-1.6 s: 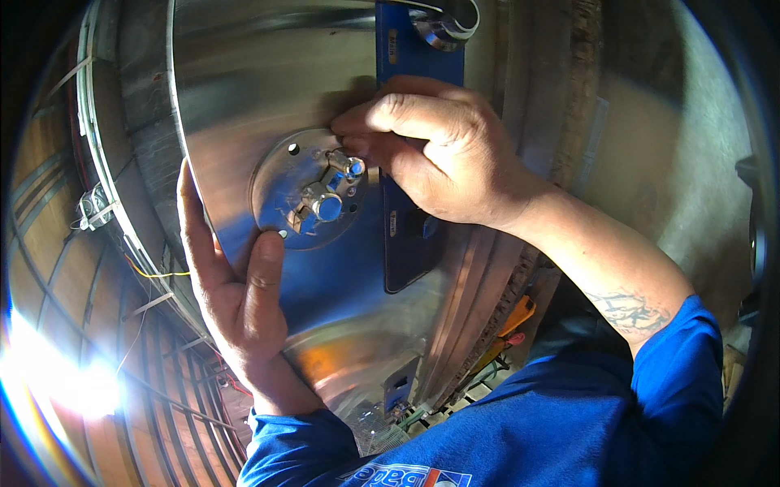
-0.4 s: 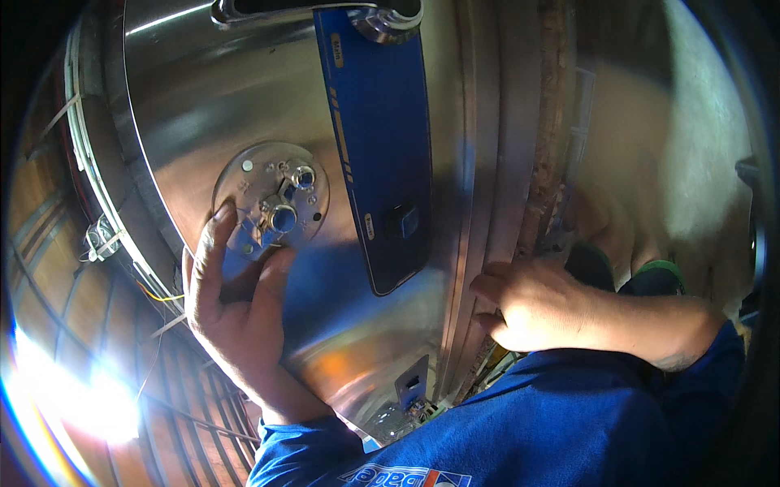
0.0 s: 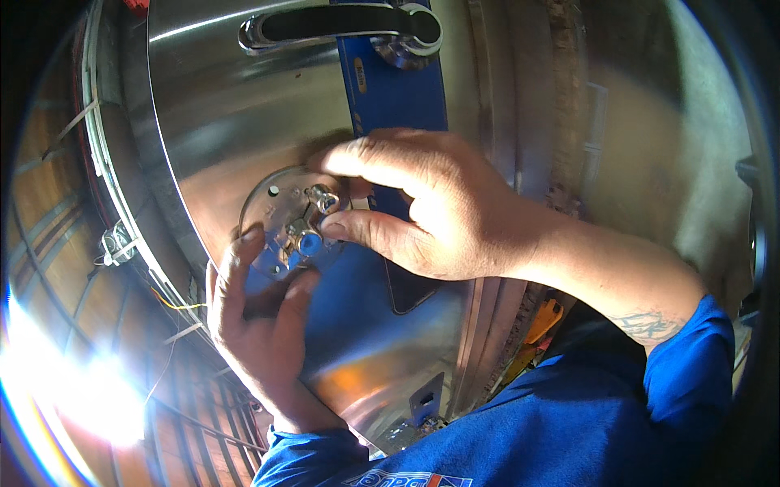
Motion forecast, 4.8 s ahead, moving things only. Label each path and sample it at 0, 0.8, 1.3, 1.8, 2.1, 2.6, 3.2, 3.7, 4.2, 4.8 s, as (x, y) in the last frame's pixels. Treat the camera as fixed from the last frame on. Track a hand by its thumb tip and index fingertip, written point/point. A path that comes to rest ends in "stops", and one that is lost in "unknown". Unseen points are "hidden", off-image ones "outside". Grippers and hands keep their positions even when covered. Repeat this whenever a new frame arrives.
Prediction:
round chrome valve plate with two knobs: (292, 222) (284, 198) (267, 175) (273, 179) (278, 182) (282, 187) (271, 171) (275, 180) (272, 162) (276, 169)
left hand: (301, 280)/(252, 229) (280, 258)/(214, 195) (267, 233)/(197, 170) (288, 235)/(209, 166) (291, 237)/(211, 170) (300, 242)/(216, 181) (293, 234)/(205, 171) (292, 237)/(208, 174) (273, 221)/(172, 150) (241, 201)/(167, 160)
right hand: (338, 223)/(328, 175) (323, 191)/(315, 159) (337, 145)/(306, 119) (326, 133)/(290, 121) (329, 133)/(296, 114) (332, 141)/(297, 123) (311, 149)/(289, 106) (312, 201)/(273, 140) (286, 197)/(318, 161) (328, 185)/(280, 94)

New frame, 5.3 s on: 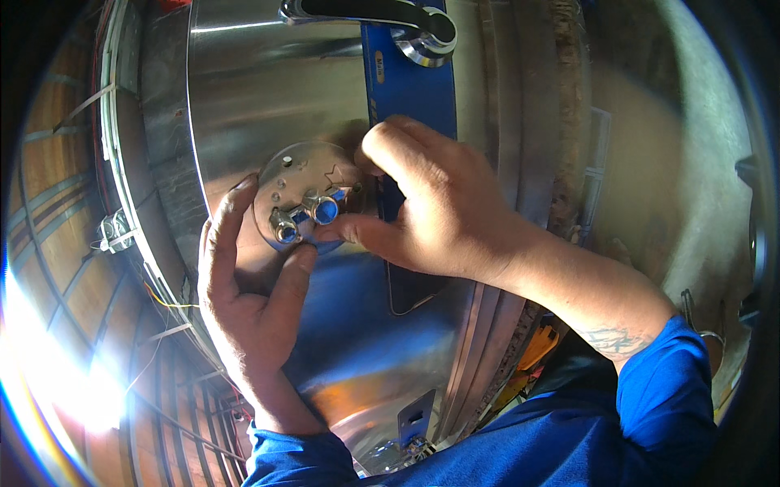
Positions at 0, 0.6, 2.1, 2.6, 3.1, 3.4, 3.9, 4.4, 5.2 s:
left hand: (294, 253)/(246, 185) (299, 259)/(244, 190) (309, 265)/(239, 198) (309, 258)/(239, 190) (312, 255)/(246, 187) (314, 259)/(242, 198) (312, 258)/(246, 200) (312, 255)/(259, 178) (312, 255)/(264, 182)
right hand: (347, 227)/(363, 163) (357, 236)/(322, 144) (367, 216)/(322, 147) (362, 207)/(309, 148) (361, 209)/(317, 152) (365, 205)/(316, 154) (367, 195)/(308, 153) (372, 195)/(327, 138) (496, 200)/(491, 185)

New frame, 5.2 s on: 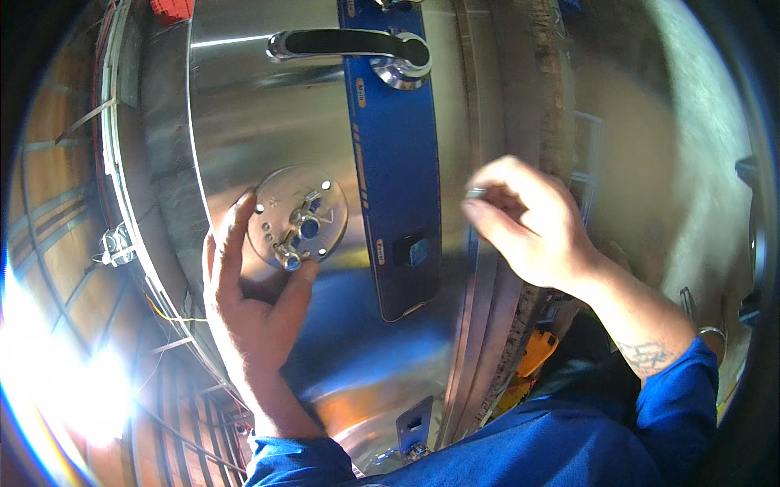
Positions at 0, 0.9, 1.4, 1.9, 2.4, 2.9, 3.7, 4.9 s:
round chrome valve plate with two knobs: (297, 218) (300, 224) (303, 216) (329, 226) hidden hidden hidden hidden
small silver screw: (475, 192) (328, 202) (344, 185) hidden hidden hidden hidden hidden
left hand: (298, 266)/(250, 198) (301, 274)/(253, 209) (307, 267)/(266, 205) (315, 269)/(277, 197) (351, 247)/(356, 235) (415, 308)/(417, 295) (389, 226)/(390, 216) (424, 312)/(424, 306)
right hand: (475, 208)/(470, 193) (348, 202)/(343, 193) (352, 198)/(354, 192) (400, 183)/(392, 170) (467, 107)/(459, 76) (510, 97)/(502, 62) (567, 113)/(560, 71) (574, 116)/(567, 74)

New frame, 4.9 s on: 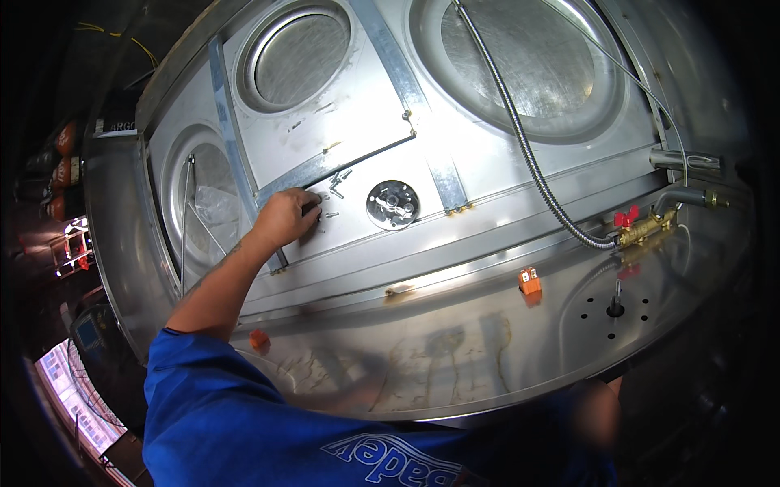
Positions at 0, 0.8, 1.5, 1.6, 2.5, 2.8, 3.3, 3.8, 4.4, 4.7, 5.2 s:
left hand: (314, 211)/(313, 201) (596, 272)/(606, 271) (578, 255)/(586, 258) (579, 256)/(590, 260) (624, 189)/(622, 185) (317, 188)/(318, 179) (326, 189)/(324, 179) (329, 183)/(324, 181) (331, 168)/(333, 174) (373, 194)/(377, 172) (386, 163)/(381, 153)
right hand: (595, 314)/(609, 301) (574, 296)/(583, 281) (580, 286)/(582, 276) (583, 284)/(585, 279) (602, 292)/(622, 267) (590, 292)/(609, 269) (544, 328)/(559, 314) (502, 343)/(512, 327) (498, 355)/(507, 342) (494, 359)/(506, 344) (481, 372)/(493, 353)

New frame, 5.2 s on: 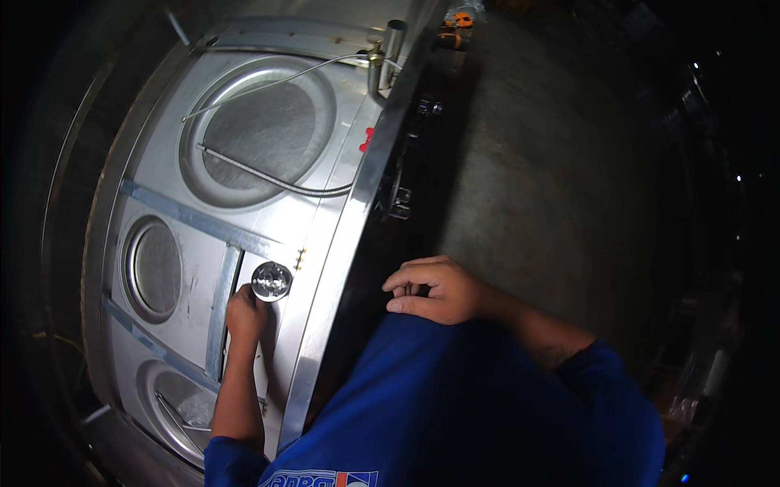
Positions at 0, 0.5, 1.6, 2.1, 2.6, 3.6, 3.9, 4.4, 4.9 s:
left hand: (258, 295)/(251, 294) (362, 331)/(361, 312) (311, 244)/(311, 225) (335, 232)/(335, 235) (359, 230)/(360, 228) (365, 233)/(373, 224) (334, 201)/(348, 198) (332, 175)/(347, 179) (338, 197)/(348, 198)
right hand: (395, 307)/(389, 291) (391, 332)/(373, 295) (382, 225)/(373, 225) (412, 218)/(400, 206) (435, 203)/(401, 211) (418, 230)/(400, 230) (389, 235)/(375, 223) (351, 223)/(344, 226) (353, 225)/(344, 228)

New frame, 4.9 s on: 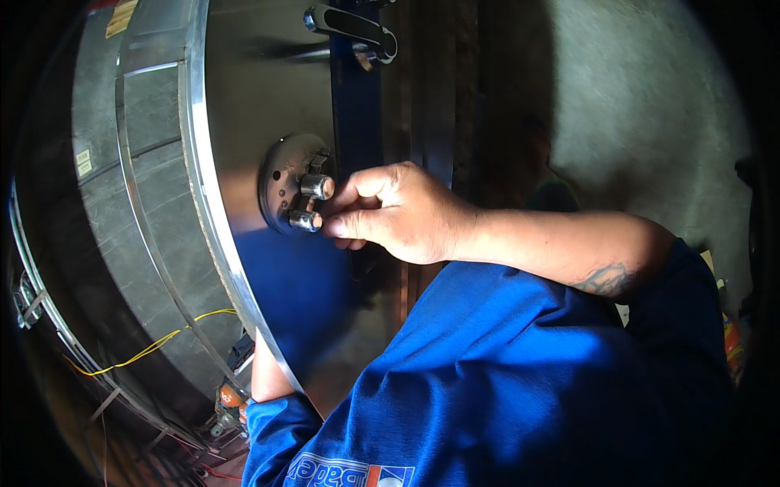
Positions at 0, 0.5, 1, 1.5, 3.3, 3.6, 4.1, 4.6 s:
small silver screw: hidden (341, 209) (304, 160) (279, 185) hidden hidden hidden hidden
left hand: (288, 209)/(307, 197) (296, 206)/(313, 195) (307, 211)/(319, 202) (304, 219)/(315, 211) (307, 162)/(307, 137) (309, 155)/(312, 135) (291, 158)/(313, 133) (310, 159)/(322, 126)
right hand: (330, 223)/(326, 224) (352, 214)/(353, 215) (325, 173)/(312, 166) (307, 183)/(297, 188) (378, 162)/(383, 139) (368, 146)/(390, 119) (361, 134)/(382, 107) (364, 135)/(377, 107)

